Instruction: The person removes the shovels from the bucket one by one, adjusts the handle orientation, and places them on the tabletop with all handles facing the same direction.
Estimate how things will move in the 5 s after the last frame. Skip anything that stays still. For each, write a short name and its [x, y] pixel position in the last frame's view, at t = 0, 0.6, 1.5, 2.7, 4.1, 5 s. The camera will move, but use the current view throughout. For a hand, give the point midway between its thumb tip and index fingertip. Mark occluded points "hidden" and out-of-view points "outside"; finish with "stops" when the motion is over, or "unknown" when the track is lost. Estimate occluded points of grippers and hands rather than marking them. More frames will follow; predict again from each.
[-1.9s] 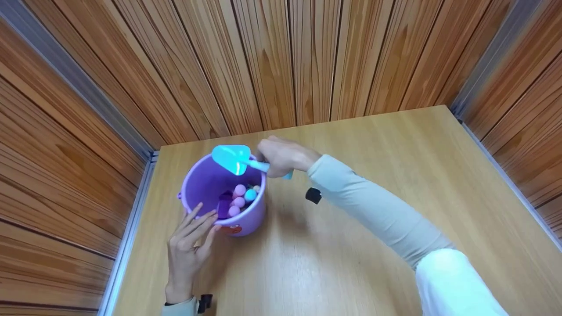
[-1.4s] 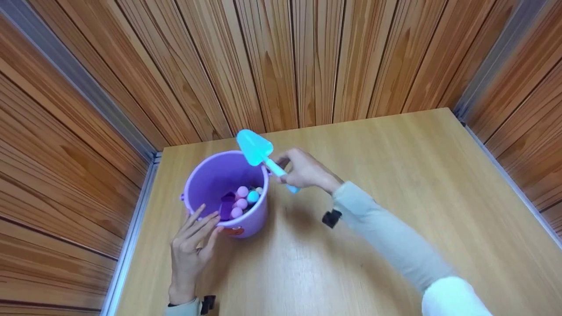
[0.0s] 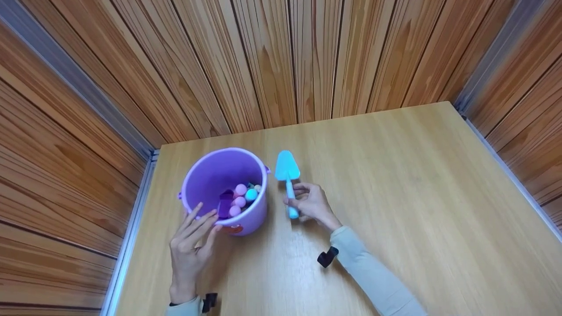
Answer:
light blue pointed toy trowel: [289, 182] [291, 190] [291, 194] [282, 181] stops
purple toy scoop with pink handle: [241, 190] [241, 190] [241, 190] [241, 190] hidden [222, 190]
right hand: [291, 194] [293, 200] [295, 209] [289, 160] [239, 193] [237, 188]

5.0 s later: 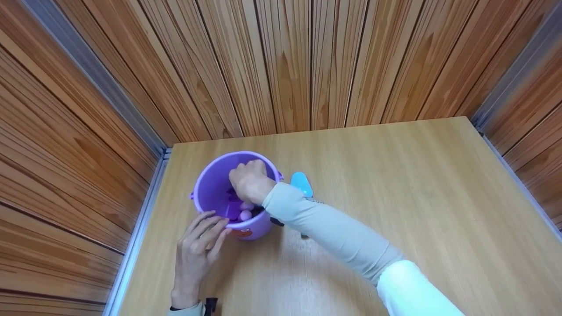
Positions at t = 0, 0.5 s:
purple toy scoop with pink handle: [234, 193] [239, 182]
right hand: [249, 192] [254, 176]

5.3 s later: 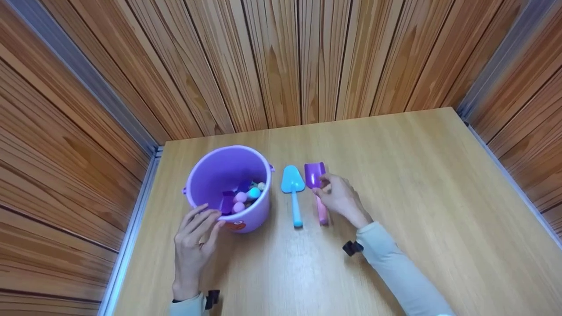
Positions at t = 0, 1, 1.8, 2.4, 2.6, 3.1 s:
dark blue toy spade with beige handle: [261, 186] hidden hidden hidden hidden [235, 171]
right hand: [320, 184] [236, 167] [246, 189] [248, 187] [248, 182] [252, 174]

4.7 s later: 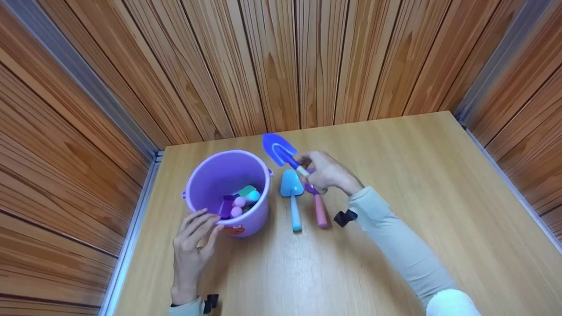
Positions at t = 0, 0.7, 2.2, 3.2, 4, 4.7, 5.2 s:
dark blue toy spade with beige handle: [292, 162] [328, 169] [337, 189] [340, 191] [327, 178] stops
right hand: [303, 173] [329, 182] [343, 199] [346, 201] [332, 177] [265, 158] [229, 182]

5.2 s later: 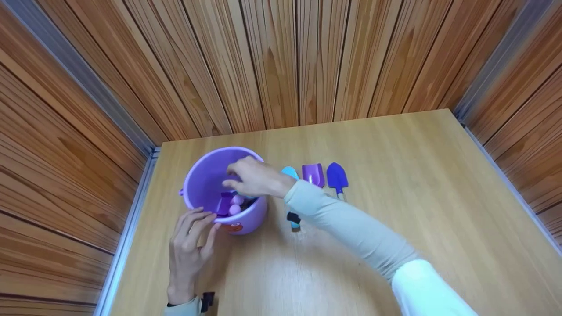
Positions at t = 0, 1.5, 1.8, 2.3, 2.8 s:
light blue rounded toy shovel: hidden hidden hidden [239, 188] [245, 177]
right hand: [228, 180] [243, 198] [244, 195] [250, 184] [257, 177]

